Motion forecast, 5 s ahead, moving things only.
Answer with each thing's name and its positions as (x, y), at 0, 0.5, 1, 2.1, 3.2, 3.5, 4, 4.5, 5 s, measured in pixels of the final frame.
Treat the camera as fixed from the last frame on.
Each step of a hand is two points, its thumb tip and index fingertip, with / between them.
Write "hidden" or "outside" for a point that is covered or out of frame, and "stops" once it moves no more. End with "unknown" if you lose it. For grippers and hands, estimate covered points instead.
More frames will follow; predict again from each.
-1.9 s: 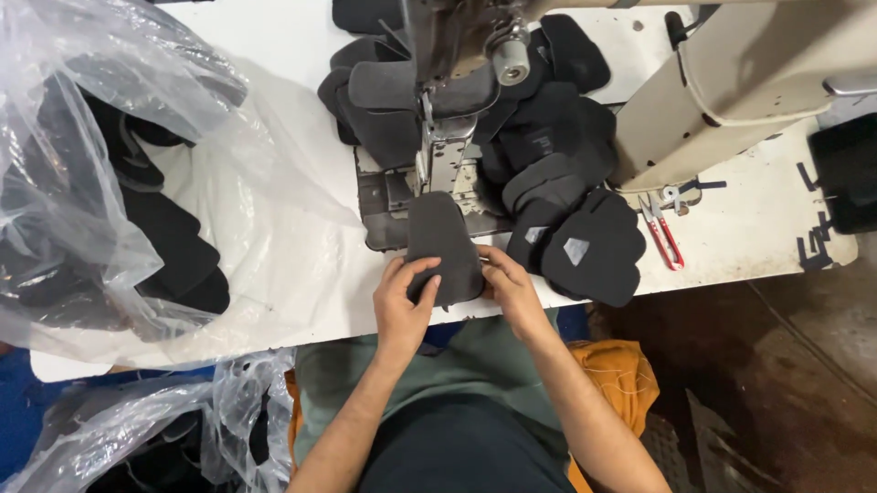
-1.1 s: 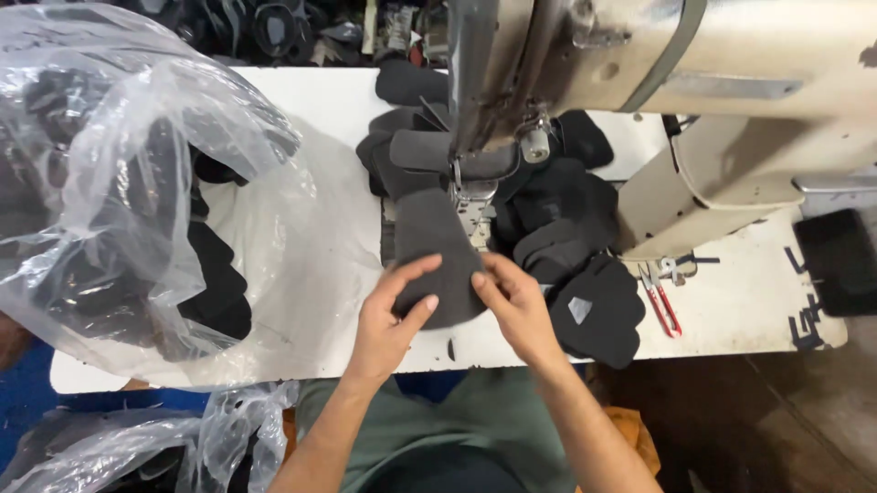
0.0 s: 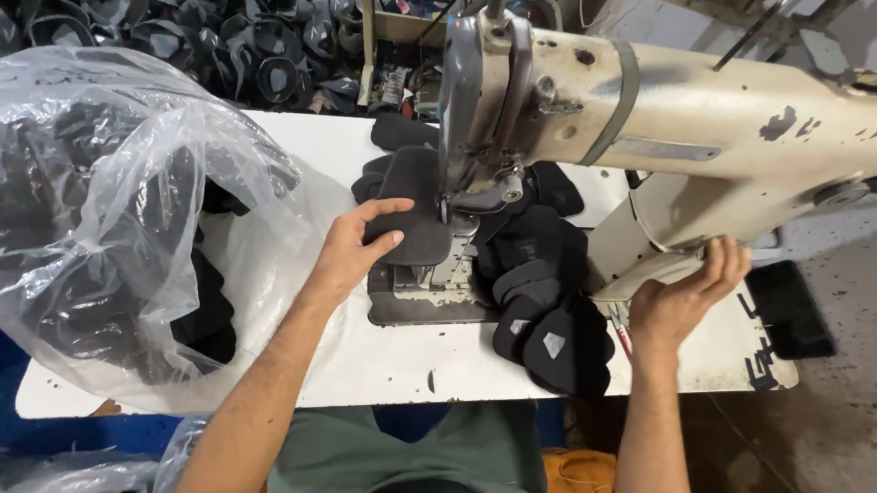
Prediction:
grey padded shoe tongue piece: (412, 207) (412, 185) (387, 229) (387, 229) (413, 223) (421, 182) (415, 200) stops
black shoe tongue piece with logo: hidden hidden hidden hidden hidden hidden hidden (538, 236) (456, 331)
metal sewing machine lever: (737, 249) (769, 227) (750, 237) (767, 231) (742, 250) (757, 229) hidden hidden hidden
left hand: (401, 238)/(410, 204) (402, 217)/(404, 182) (417, 268)/(401, 230) (430, 274)/(403, 227) (465, 295)/(431, 243) (420, 218)/(390, 168) (421, 361)/(408, 329) (308, 323)/(288, 298) (287, 292)/(280, 268)
right hand: (670, 270)/(714, 238) (696, 262)/(750, 216) (679, 248)/(737, 219) (693, 255)/(751, 216) (676, 250)/(730, 230) (678, 250)/(709, 208) (486, 200)/(479, 190) (581, 219)/(563, 216) (481, 334)/(477, 325)

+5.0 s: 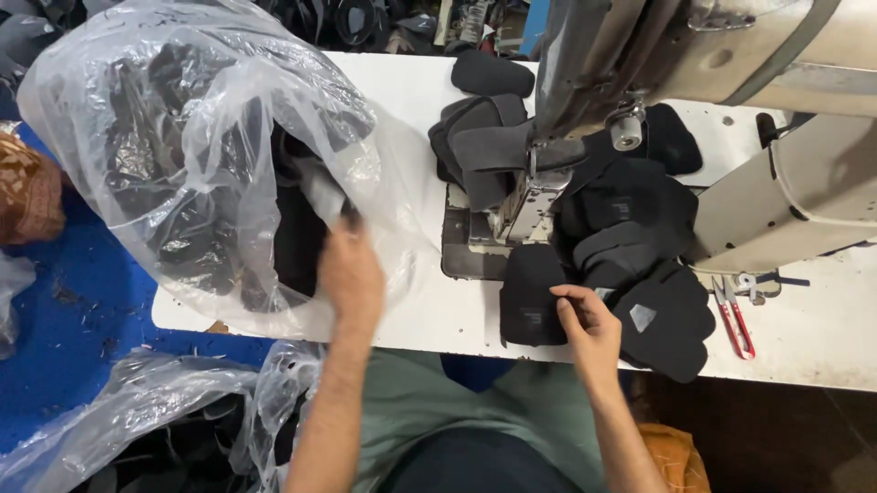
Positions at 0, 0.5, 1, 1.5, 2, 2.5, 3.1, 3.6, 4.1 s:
grey fabric shoe tongue piece: hidden hidden hidden hidden (265, 240) (500, 279) (494, 279) (492, 263) (494, 175)
grey fabric shoe tongue piece: (348, 216) (382, 233) (322, 230) (385, 245) stops
black shoe tongue piece with logo: (533, 294) (531, 294) (532, 289) (596, 327) (603, 254) hidden hidden hidden hidden
left hand: (362, 242)/(355, 217) (398, 263)/(384, 238) (301, 249)/(296, 231) (366, 270)/(375, 252) (305, 285)/(290, 264) (491, 309)/(493, 293) (485, 308)/(490, 293) (488, 302)/(493, 282) (494, 223)/(504, 179)
right hand: (562, 300)/(557, 289) (558, 301)/(556, 287) (561, 300)/(565, 287) (628, 336)/(630, 326) (630, 272)/(636, 252) (525, 306)/(521, 286) (518, 306)/(516, 288) (529, 289)/(522, 264) (538, 202)/(576, 152)

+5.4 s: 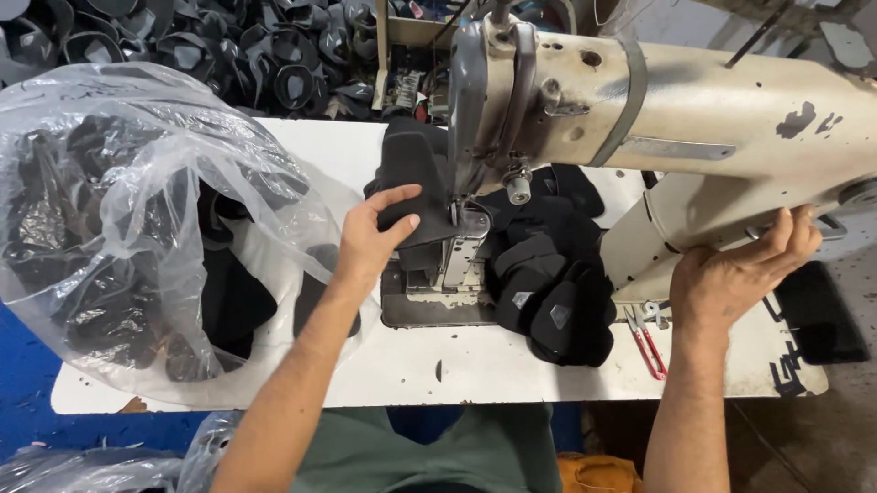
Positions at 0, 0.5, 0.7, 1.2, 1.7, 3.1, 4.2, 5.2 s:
grey fabric shoe tongue piece: (415, 188) (394, 233) (393, 226) (398, 202) (408, 222) (422, 265) (426, 184) (424, 193)
metal sewing machine lever: (795, 230) (774, 242) (797, 230) (794, 226) (786, 235) (775, 243) (782, 229) (782, 229)
left hand: (418, 223)/(419, 192) (429, 263)/(413, 227) (437, 257)/(419, 218) (439, 232)/(417, 195) (442, 271)/(411, 224) (450, 342)/(426, 288) (423, 222)/(391, 176) (342, 318)/(337, 301)
right hand: (720, 261)/(776, 216) (716, 241)/(784, 220) (714, 254)/(790, 215) (715, 258)/(774, 211) (704, 250)/(764, 217) (699, 262)/(747, 233) (677, 244)/(697, 204) (526, 194)/(524, 193)

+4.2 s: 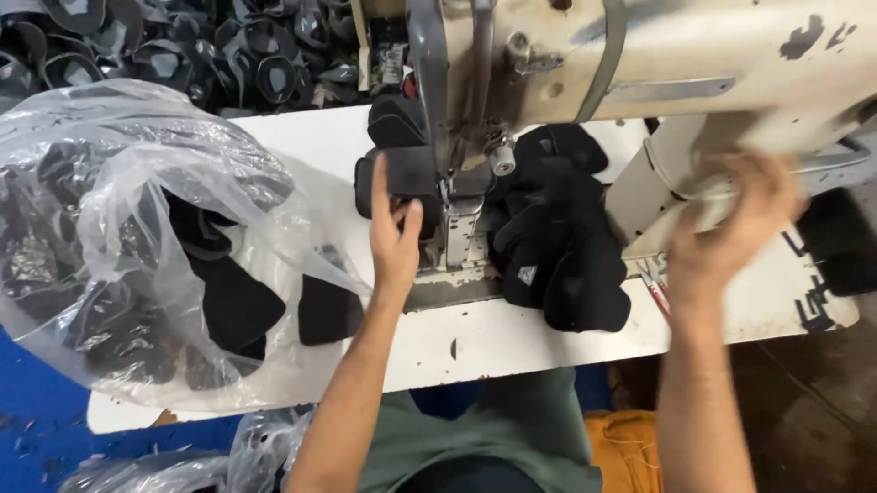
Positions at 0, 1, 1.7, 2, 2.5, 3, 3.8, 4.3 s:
grey fabric shoe tongue piece: (329, 299) (329, 299) (326, 313) (438, 312) (435, 307) (471, 297) (417, 262) (410, 200)
left hand: (422, 211)/(385, 168) (351, 315)/(344, 299) (333, 349)/(326, 338) (430, 347)/(427, 324) (433, 337)/(433, 320) (382, 344)/(378, 320) (432, 299)/(429, 263) (419, 235)/(416, 193)
right hand: (688, 210)/(705, 166) (528, 173)/(526, 172) (490, 339)/(485, 328) (474, 337)/(462, 329) (474, 334)/(462, 322) (500, 324)/(492, 307) (465, 286)/(466, 244) (498, 228)/(506, 182)

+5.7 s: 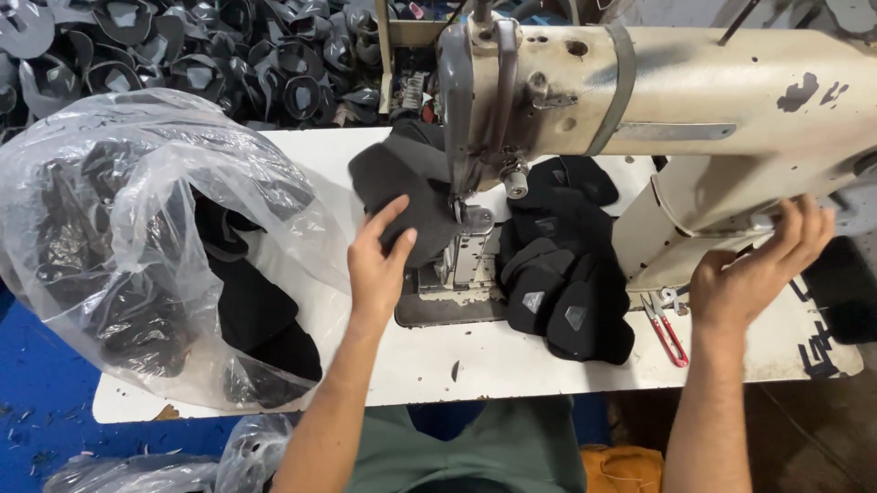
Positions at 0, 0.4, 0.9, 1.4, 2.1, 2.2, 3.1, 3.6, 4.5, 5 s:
grey fabric shoe tongue piece: (403, 200) (405, 233) (401, 211) (405, 238) (426, 246) (422, 242) (442, 191) stops
grey fabric shoe tongue piece: hidden hidden hidden hidden hidden hidden hidden hidden (230, 287) (449, 324)
black shoe tongue piece with logo: hidden (573, 316) (573, 316) (573, 316) (573, 316) (573, 316) (576, 311) (612, 327) (455, 319) hidden
metal sewing machine lever: (795, 219) (804, 212) (797, 208) (770, 230) (789, 213) (775, 208) (781, 222) stops
left hand: (416, 234)/(407, 203) (439, 266)/(427, 232) (442, 240)/(428, 211) (450, 287)/(418, 241) (492, 311)/(454, 258) (491, 305)/(452, 254) (439, 304)/(404, 264) (355, 332)/(350, 314) (202, 307)/(179, 297) (438, 352)/(430, 332)
right hand: (728, 256)/(774, 212) (737, 243)/(801, 201) (735, 253)/(792, 200) (711, 247)/(766, 213) (738, 243)/(800, 196) (734, 246)/(793, 196) (560, 340)/(592, 291) (650, 343)/(653, 330) (480, 338)/(485, 322) (481, 344)/(475, 324)

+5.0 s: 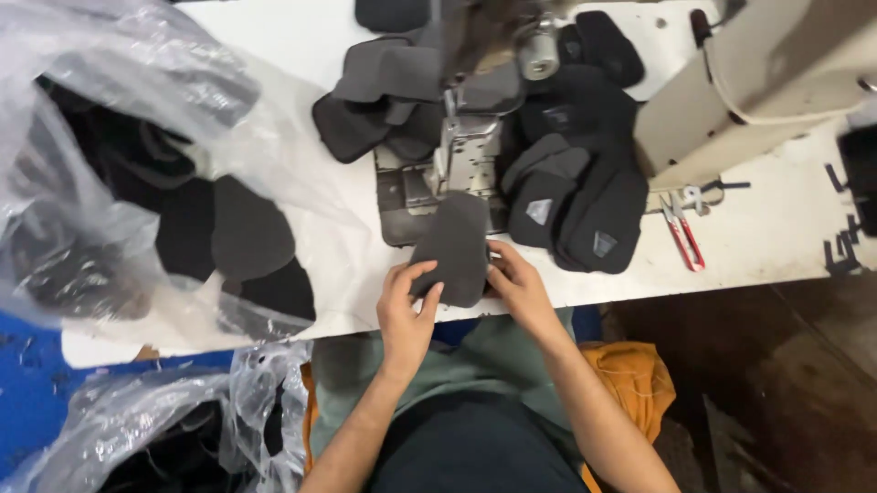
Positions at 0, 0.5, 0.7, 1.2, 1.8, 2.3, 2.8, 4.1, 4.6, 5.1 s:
grey fabric shoe tongue piece: (451, 249) (447, 241) (445, 242) (458, 242) (420, 177) (419, 124) (422, 113) (375, 127) (380, 133) (376, 98)
left hand: (439, 283)/(429, 262) (442, 279)/(428, 259) (442, 279)/(427, 260) (409, 288)/(405, 254) (426, 221)/(419, 175) (413, 171)/(417, 126) (416, 160)/(419, 120) (411, 179)/(396, 133) (438, 170)/(416, 132) (440, 135)/(421, 95)
right hand: (488, 269)/(481, 246) (490, 267)/(480, 245) (475, 270)/(474, 244) (493, 266)/(484, 242) (469, 192)/(484, 121) (617, 153)/(626, 116) (788, 146)/outside (782, 132)/outside (805, 149)/outside (806, 147)/outside

